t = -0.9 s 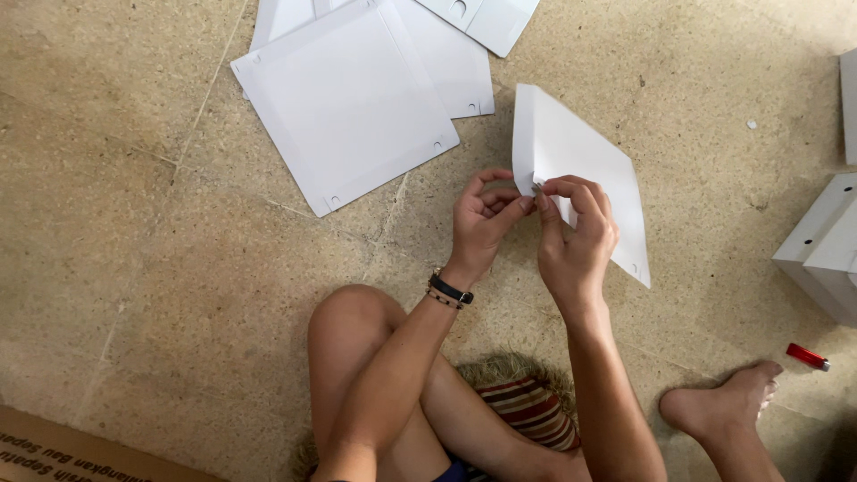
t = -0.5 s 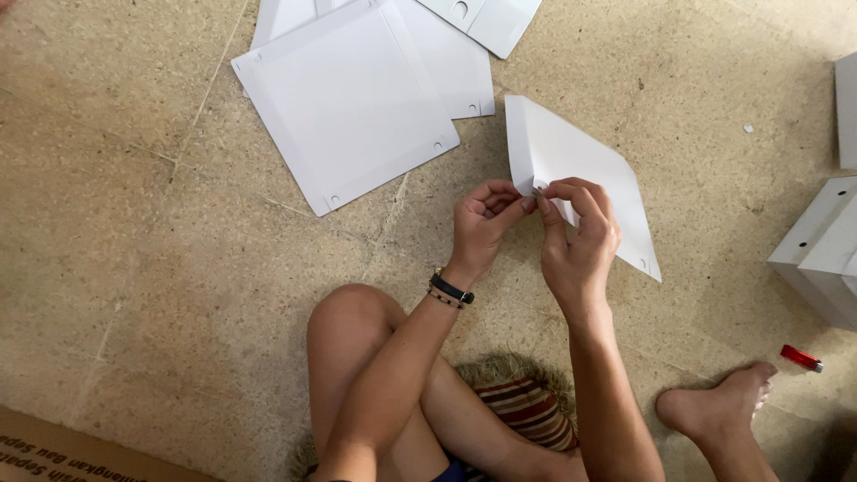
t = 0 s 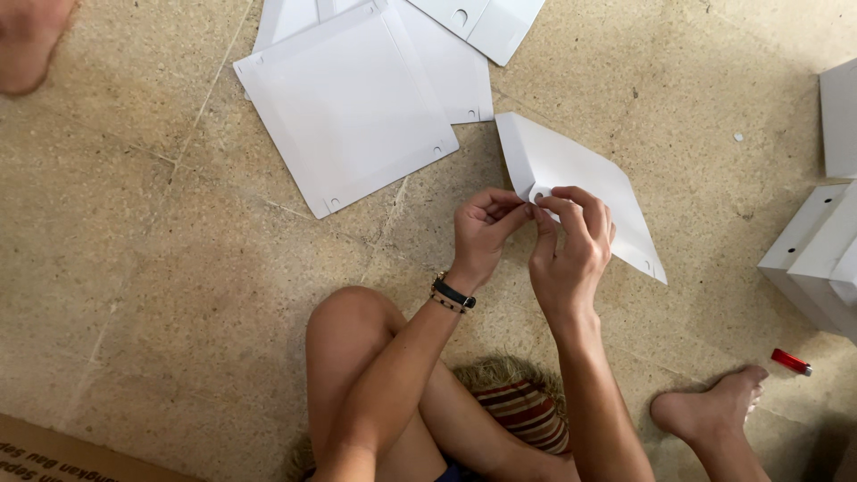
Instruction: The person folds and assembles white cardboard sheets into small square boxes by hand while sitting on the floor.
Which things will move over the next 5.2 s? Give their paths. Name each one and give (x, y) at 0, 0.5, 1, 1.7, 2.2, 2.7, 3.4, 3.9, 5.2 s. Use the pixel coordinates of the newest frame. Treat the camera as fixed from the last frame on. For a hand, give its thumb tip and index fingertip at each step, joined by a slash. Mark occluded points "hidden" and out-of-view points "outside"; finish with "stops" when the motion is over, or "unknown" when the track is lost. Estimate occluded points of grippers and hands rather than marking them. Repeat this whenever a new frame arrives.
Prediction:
white and grey cardboard box lid: (580, 187) (579, 184) (584, 184) (494, 203) (492, 192) (497, 184) (501, 180) (499, 194) (537, 176)
left hand: (534, 206)/(524, 195) (542, 211)/(534, 200) (551, 218)/(547, 204) (584, 251)/(597, 246) (575, 253)/(585, 247) (578, 254)/(583, 250) (584, 260)/(594, 251) (536, 253)/(573, 242) (550, 275)/(548, 273)
right hand: (541, 207)/(540, 204) (548, 212)/(547, 210) (561, 216)/(562, 218) (597, 278)/(599, 274) (577, 266)/(573, 260) (582, 262)/(580, 260) (594, 269)/(590, 251) (574, 248)/(595, 237) (560, 276)/(556, 276)

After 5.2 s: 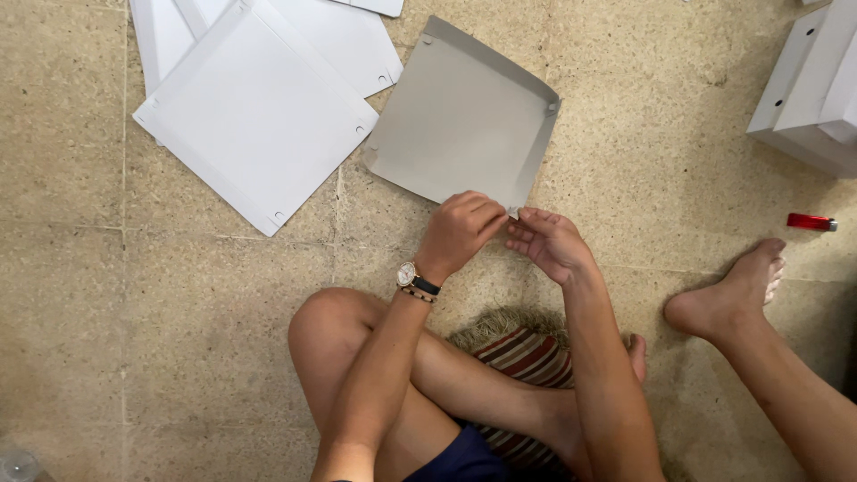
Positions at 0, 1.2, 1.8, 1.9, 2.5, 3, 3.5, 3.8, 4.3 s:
white and grey cardboard box lid: (462, 120) (463, 104) (432, 135) (432, 142) (497, 101) (501, 104) (525, 138) (523, 126) (505, 123)
left hand: (505, 217)/(503, 216) (496, 199)/(502, 189) (491, 218)/(514, 175) (488, 219)/(517, 174) (474, 220)/(487, 190) (494, 215)/(499, 185) (532, 219)/(538, 217) (538, 215)/(546, 211) (536, 218)/(548, 212)
right hand: (522, 214)/(517, 216) (508, 201)/(502, 200) (515, 196)/(516, 186) (516, 191)/(521, 183) (541, 201)/(541, 205) (516, 201)/(517, 204) (522, 240)/(541, 226) (548, 235)/(555, 231) (551, 232)/(549, 225)

